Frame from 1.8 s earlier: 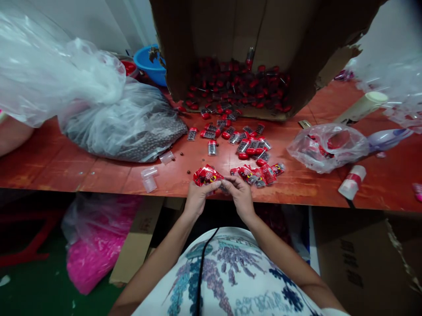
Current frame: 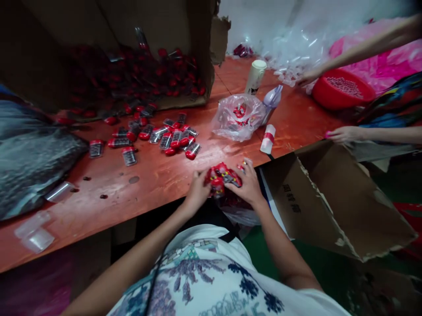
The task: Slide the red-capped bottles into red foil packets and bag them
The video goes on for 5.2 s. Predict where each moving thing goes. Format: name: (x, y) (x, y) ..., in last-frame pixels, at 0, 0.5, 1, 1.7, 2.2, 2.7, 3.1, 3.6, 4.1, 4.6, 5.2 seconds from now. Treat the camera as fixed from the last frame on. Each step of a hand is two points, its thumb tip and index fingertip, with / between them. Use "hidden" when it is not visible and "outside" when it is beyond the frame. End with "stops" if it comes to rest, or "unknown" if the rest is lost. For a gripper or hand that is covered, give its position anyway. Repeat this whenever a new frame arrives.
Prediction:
bunch of red foil packets: (214, 179) (207, 181) (138, 193) (139, 199) (104, 199) (124, 189) (119, 191) (112, 188) (111, 190) (117, 188) (125, 185)
red-capped bottle: (193, 151) (193, 151) (193, 151) (193, 151) (188, 155) (158, 180) (156, 183) (151, 186) (154, 189) (151, 186) (151, 184)
left hand: (211, 184)/(213, 169) (220, 184)/(218, 179) (156, 188)/(155, 186) (154, 193)/(152, 194) (119, 188)/(116, 186) (128, 179)/(123, 180) (129, 178)/(127, 179) (131, 183)/(128, 182) (135, 188)/(128, 177) (139, 187)/(131, 175) (141, 183)/(141, 180)
right hand: (226, 184)/(229, 168) (244, 188)/(242, 184) (161, 190)/(161, 181) (159, 194)/(153, 185) (192, 156)/(181, 152) (159, 180)/(158, 178) (155, 183)/(156, 178) (152, 188)/(150, 182) (153, 187)/(151, 182) (153, 191)/(147, 184) (158, 185)/(153, 175)

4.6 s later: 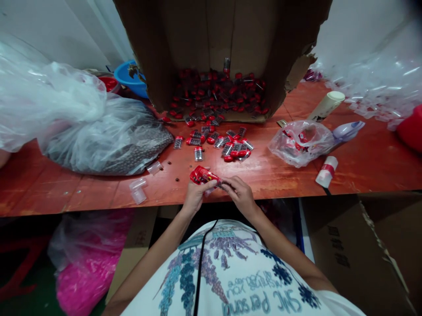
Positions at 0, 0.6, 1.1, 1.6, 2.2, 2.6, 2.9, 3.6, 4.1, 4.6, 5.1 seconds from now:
bunch of red foil packets: (201, 176) (206, 176) (208, 182) (208, 180) (197, 180) (196, 179) (196, 177) (195, 176) (197, 174) (200, 174) (205, 173)
red-capped bottle: (221, 183) (220, 180) (231, 174) (245, 171) stops
red-capped bottle: hidden hidden hidden hidden (230, 151) (220, 170) (217, 179) (220, 181) (219, 181) (221, 182) (225, 181)
left hand: (217, 181)/(209, 169) (218, 178)/(215, 175) (219, 184)/(217, 179) (221, 185)/(216, 180) (203, 174)/(202, 175) (202, 172)/(200, 172) (207, 172)/(203, 173) (207, 172)/(204, 172) (211, 174)/(207, 172) (216, 181)/(209, 168) (221, 179)/(217, 178)
right hand: (223, 187)/(219, 180) (224, 183)/(221, 174) (237, 181)/(235, 172) (217, 177)/(217, 179) (238, 154)/(231, 149) (225, 169)/(222, 163) (219, 177)/(217, 173) (222, 177)/(220, 173) (220, 180)/(219, 173) (223, 185)/(220, 175) (222, 187)/(222, 172)

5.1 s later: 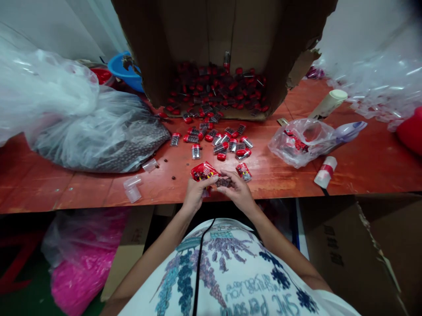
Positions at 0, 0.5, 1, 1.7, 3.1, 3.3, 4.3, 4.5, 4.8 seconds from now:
bunch of red foil packets: (202, 173) (215, 178) (211, 179) (209, 182) (205, 179) (197, 178) (197, 181) (198, 182) (195, 180)
red-capped bottle: (223, 182) (226, 184) (243, 171) (239, 172) stops
red-capped bottle: (222, 156) (222, 156) (222, 156) (222, 156) (222, 156) (222, 157) (222, 172) (223, 171) (219, 181)
left hand: (219, 179)/(215, 178) (227, 188)/(225, 184) (220, 183)/(221, 178) (215, 181)/(217, 181) (211, 179)/(210, 177) (207, 178)/(204, 176) (210, 182)/(207, 179) (209, 180)/(207, 178) (206, 177)/(205, 174)
right hand: (220, 188)/(220, 172) (228, 189)/(226, 178) (254, 176)/(257, 170) (252, 181)/(253, 167) (249, 174)/(246, 164) (228, 159)/(221, 155) (213, 177)/(216, 170) (216, 176)/(218, 166) (220, 181)/(217, 170)

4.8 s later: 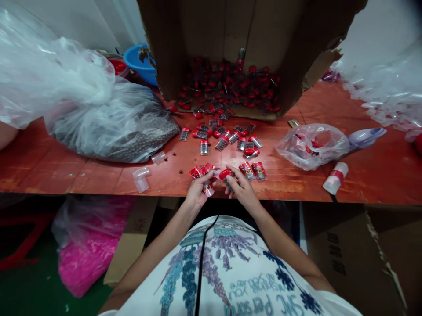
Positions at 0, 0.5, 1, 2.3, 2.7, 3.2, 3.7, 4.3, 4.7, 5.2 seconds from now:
left hand: (214, 172)/(213, 170) (217, 174)/(213, 173) (221, 177)/(217, 174) (220, 178)/(216, 175) (223, 180)/(219, 182) (223, 179)/(217, 175) (224, 177)/(217, 177) (224, 180)/(215, 163) (225, 181)/(214, 163) (225, 180)/(218, 178)
right hand: (229, 178)/(226, 167) (227, 180)/(226, 174) (229, 179)/(229, 173) (225, 184)/(224, 169) (226, 183)/(227, 176) (229, 186)/(230, 179) (230, 187)/(230, 180) (229, 187)/(231, 180) (231, 189)/(232, 181) (230, 185)/(231, 176)

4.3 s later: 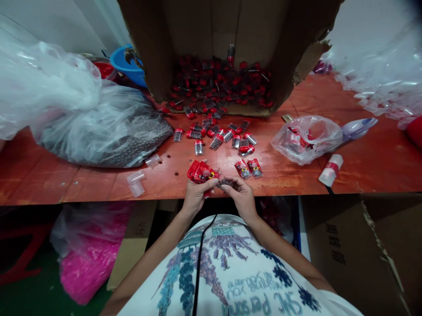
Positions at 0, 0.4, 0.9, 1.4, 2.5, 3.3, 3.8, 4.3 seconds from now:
bunch of red foil packets: (200, 172) (200, 172) (201, 175) (200, 175) (211, 179) (201, 176) (197, 174) (194, 175)
red-capped bottle: (225, 182) (226, 183) (225, 180) (223, 182) (240, 169) stops
red-capped bottle: (247, 151) (247, 151) (247, 151) (247, 151) (247, 151) (241, 150) (222, 173) (218, 180)
left hand: (217, 179)/(207, 163) (219, 181)/(207, 163) (218, 180)/(212, 178) (218, 181)/(211, 182) (220, 178)/(219, 178) (208, 171)/(207, 172) stops
right hand: (223, 186)/(225, 179) (225, 188)/(226, 180) (224, 185)/(225, 175) (225, 191)/(222, 176) (224, 183)/(224, 172) (246, 147)/(237, 144) (222, 175)/(216, 169) (219, 182)/(213, 173)

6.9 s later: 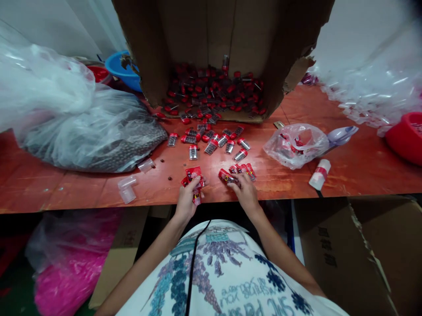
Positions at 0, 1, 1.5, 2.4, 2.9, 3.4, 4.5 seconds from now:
bunch of red foil packets: (193, 181) (200, 183) (198, 181) (195, 177) (198, 175) (202, 175) (203, 185)
red-capped bottle: (241, 155) (237, 154) (222, 174) (214, 182) (217, 182) (216, 182) (223, 177)
left hand: (203, 176)/(204, 177) (205, 174)/(205, 176) (201, 171)/(201, 173) (208, 178)/(203, 178) (212, 180)/(208, 177) (214, 180)/(209, 179) (216, 182)/(214, 179)
right hand: (230, 183)/(231, 173) (236, 153)/(242, 149) (221, 173)/(222, 159) (215, 187)/(212, 176) (219, 185)/(220, 177) (219, 185)/(222, 180) (231, 184)/(229, 174)

